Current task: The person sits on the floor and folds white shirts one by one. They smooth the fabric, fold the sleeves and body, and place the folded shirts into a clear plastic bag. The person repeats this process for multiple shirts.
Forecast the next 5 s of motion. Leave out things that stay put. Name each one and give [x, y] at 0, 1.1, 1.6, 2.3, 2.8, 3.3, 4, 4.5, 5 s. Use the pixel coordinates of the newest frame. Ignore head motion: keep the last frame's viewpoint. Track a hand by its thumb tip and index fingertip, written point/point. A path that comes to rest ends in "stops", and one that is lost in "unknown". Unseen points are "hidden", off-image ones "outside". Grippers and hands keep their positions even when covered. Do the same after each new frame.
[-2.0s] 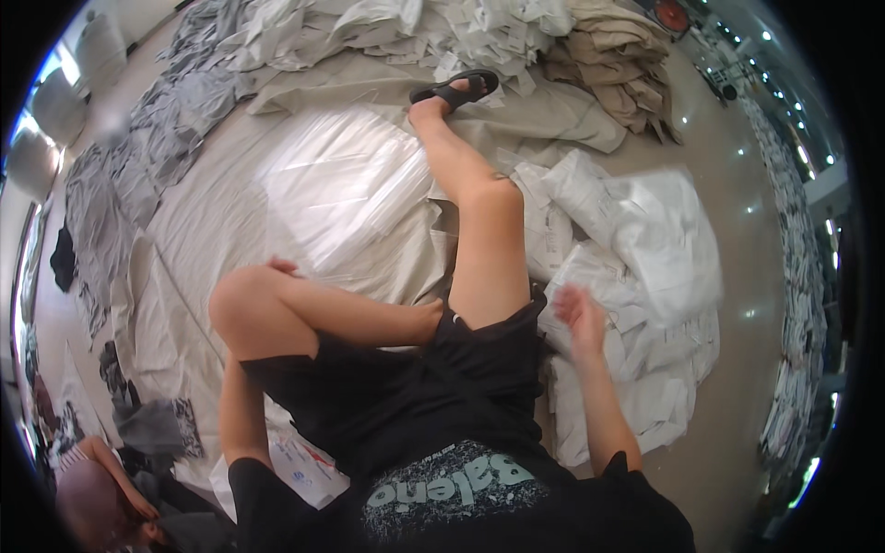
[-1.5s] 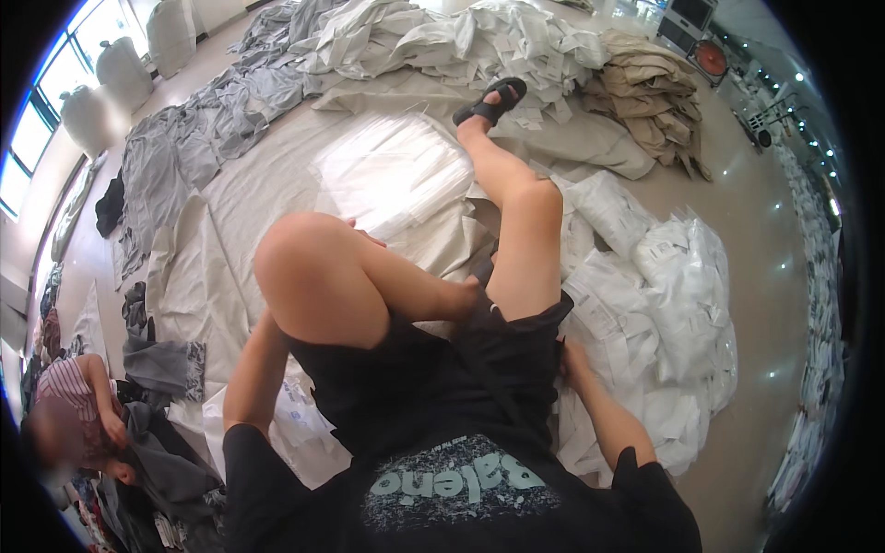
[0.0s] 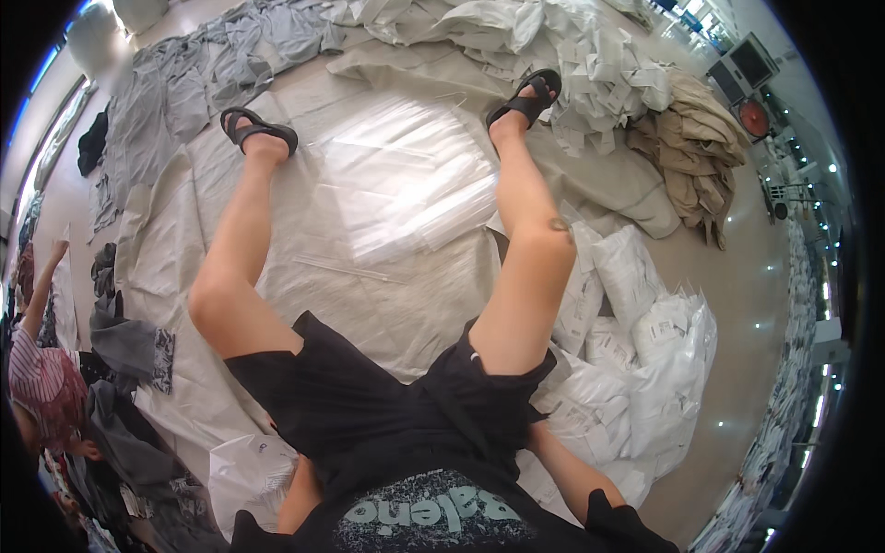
stack of clear plastic bags: [404, 180] [404, 180] [404, 180] [404, 180] [411, 180] [414, 179] [392, 176] [389, 176] [375, 177]
left hand: [321, 414]/[317, 412] [302, 395]/[292, 392] [290, 231]/[288, 188] [286, 261]/[283, 255] [406, 168]/[384, 146] [432, 124]/[411, 111] [339, 168]/[309, 173] [344, 188]/[316, 189] [324, 187]/[307, 200]
right hand: [516, 400]/[504, 401] [500, 423]/[501, 428] [421, 220]/[415, 187] [381, 231]/[369, 218] [462, 167]/[486, 157] [474, 164]/[482, 163] [432, 180]/[449, 167] [431, 167]/[453, 166] [407, 163]/[430, 163]

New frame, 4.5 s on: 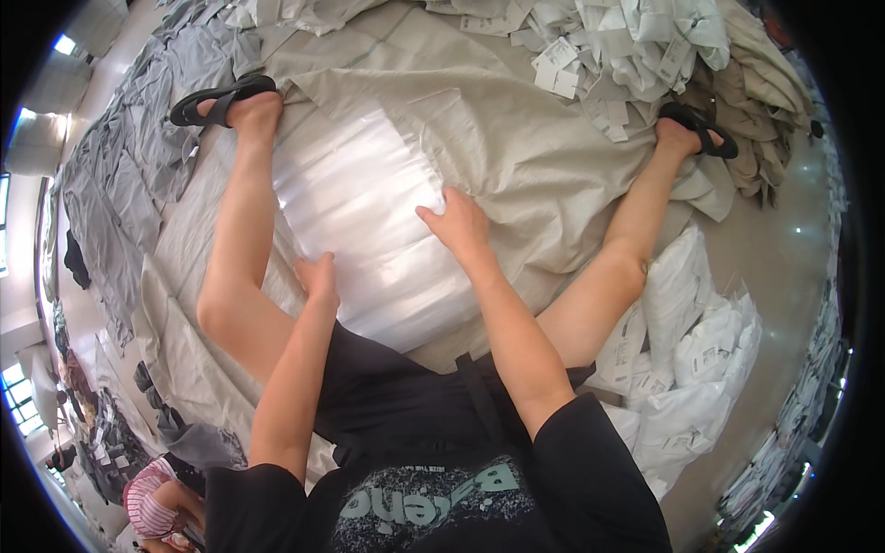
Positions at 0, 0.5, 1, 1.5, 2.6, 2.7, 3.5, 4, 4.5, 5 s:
stack of clear plastic bags: [373, 228] [358, 231] [402, 203] [421, 186] [461, 245] stops
white shirt with oval logo: hidden hidden hidden hidden hidden hidden [266, 188] [279, 202] [338, 194] [372, 200]
left hand: [327, 253]/[299, 256] [307, 252]/[296, 265] [337, 196]/[326, 205] [361, 166]/[351, 182] [359, 160]/[339, 122] [376, 137]/[351, 94] unknown
right hand: [420, 213]/[450, 192] [388, 212]/[419, 194] [434, 173]/[446, 157] [465, 188]/[473, 160] unknown

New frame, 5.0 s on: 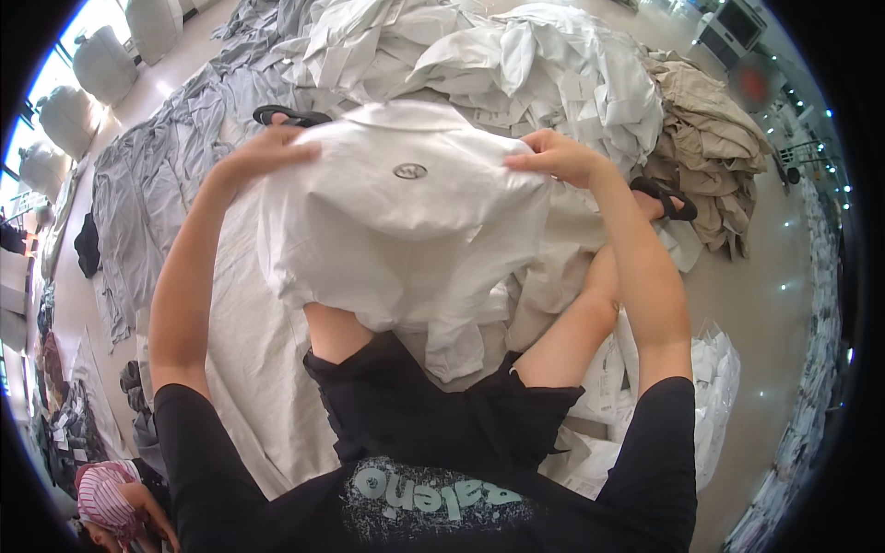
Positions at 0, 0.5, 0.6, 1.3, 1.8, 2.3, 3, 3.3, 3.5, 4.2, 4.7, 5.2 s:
white shirt with oval logo: [408, 228] [424, 173] [430, 163] [418, 233] [418, 223] [421, 224] [423, 227] [422, 226] [415, 231] stops
left hand: [313, 144]/[307, 156] [150, 146]/[144, 158] [170, 76]/[162, 101] [317, 188]/[294, 174] [268, 205]/[273, 209] [391, 123]/[398, 135] [388, 293]/[393, 269] [387, 269]/[396, 254] [379, 266]/[377, 252] [378, 280]/[367, 277] [367, 284]/[357, 286] [381, 297]/[381, 287]
right hand: [506, 150]/[502, 159] [688, 127]/[673, 110] [674, 96]/[660, 84] [515, 237]/[531, 210] [554, 178]/[552, 153] [390, 236]/[402, 220] [471, 179]/[455, 180] [421, 211]/[406, 223] [418, 214]/[409, 226] [427, 273]/[423, 250] [446, 260]/[430, 245] [427, 253]/[433, 244]

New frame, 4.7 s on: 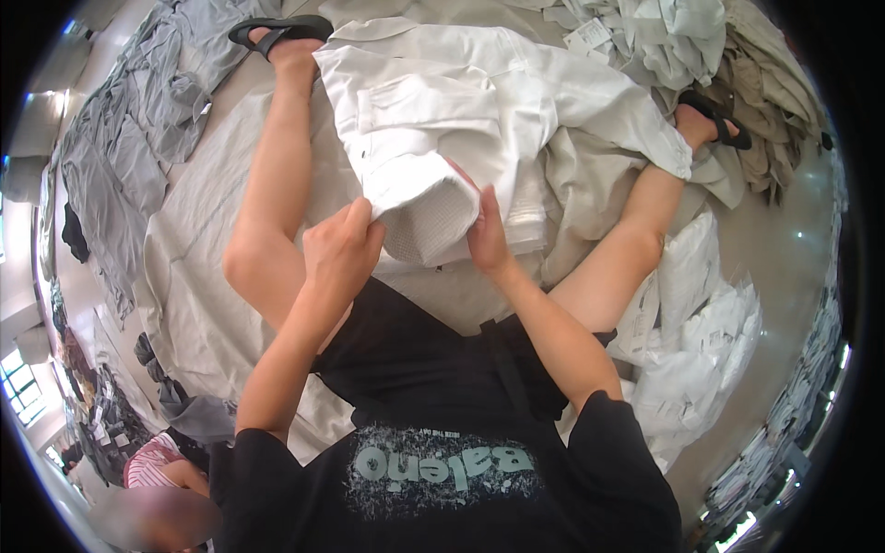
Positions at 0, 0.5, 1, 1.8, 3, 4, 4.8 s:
white shirt with oval logo: [436, 142] [429, 145] [438, 142] [444, 140] [429, 154] [424, 167] [416, 178]
left hand: [374, 219]/[361, 223] [393, 230]/[392, 218] [451, 217]/[446, 182] [345, 80]/[362, 86] [389, 130]/[387, 128] [375, 188]/[402, 177] [382, 158]/[379, 153]
right hand: [476, 183]/[452, 158] [449, 169]/[456, 155] [473, 95]/[430, 72] [615, 120]/[630, 87] [515, 171]/[516, 154] [503, 216]/[504, 187] [471, 196]/[463, 192]

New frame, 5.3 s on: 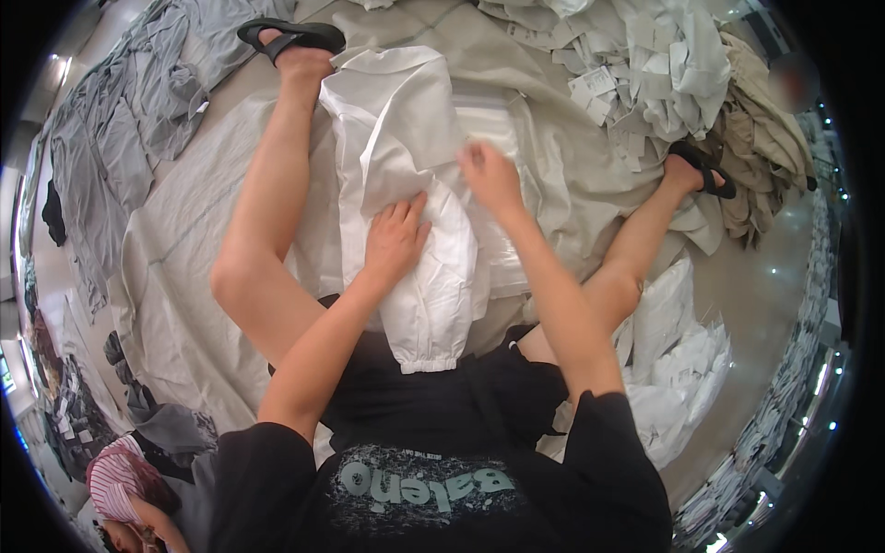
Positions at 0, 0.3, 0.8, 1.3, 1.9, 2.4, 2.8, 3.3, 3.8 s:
white shirt with oval logo: [411, 200] [419, 191] [425, 229] [407, 233] [392, 234] [418, 223] [425, 225] [434, 234] [466, 205]
left hand: [429, 228]/[424, 196] [440, 215]/[436, 185] [423, 216]/[435, 200] [353, 176]/[332, 161] [359, 199]/[335, 205] [363, 186]/[367, 198] [399, 224]/[382, 217] [417, 245]/[390, 218] [466, 296]/[456, 238]
right hand: [455, 150]/[466, 152] [432, 67]/[434, 66] [506, 278]/[480, 277] [442, 218]/[458, 181] [419, 168]/[434, 173] [415, 248]/[417, 239] [463, 220]/[497, 199] [448, 246]/[474, 220] [449, 227]/[482, 202]

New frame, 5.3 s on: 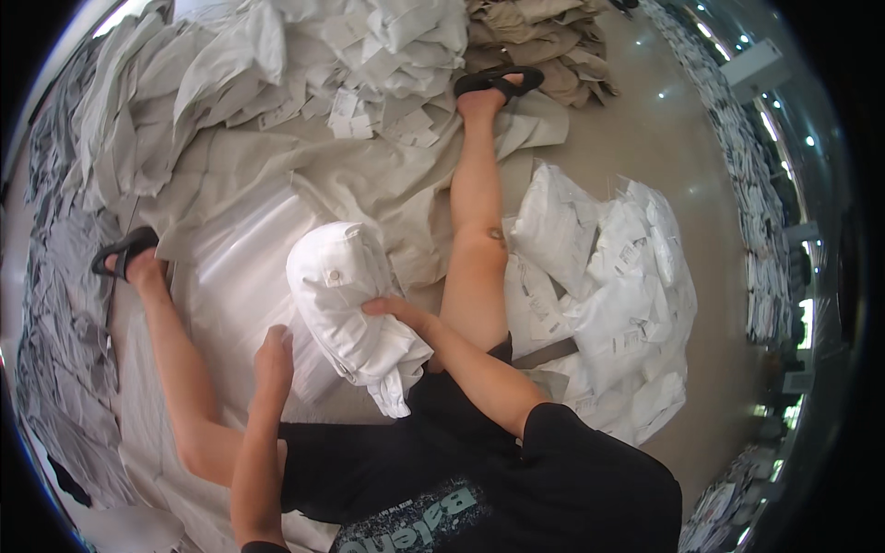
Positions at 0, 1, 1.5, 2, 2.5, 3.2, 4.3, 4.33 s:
white shirt with oval logo: [353, 311] [347, 326] [341, 334] [340, 335] [336, 349] [351, 331] [331, 374] [327, 370]
single clear plastic bag: [263, 311] [261, 308] [252, 318] [247, 316] [252, 309] [260, 329] [289, 302] [283, 298]
left hand: [290, 341]/[287, 332] [305, 346]/[305, 339] [311, 349]/[309, 344] [312, 369]/[319, 366] [315, 354]/[321, 340] [273, 364]/[272, 362] [275, 364]/[277, 340] [271, 366]/[272, 341]
right hand: [365, 308]/[345, 294] [358, 327]/[335, 318] [353, 333]/[328, 322] [353, 337]/[325, 327] [349, 358]/[320, 333] [379, 341]/[347, 306] [365, 385]/[330, 359] [362, 380]/[327, 352]

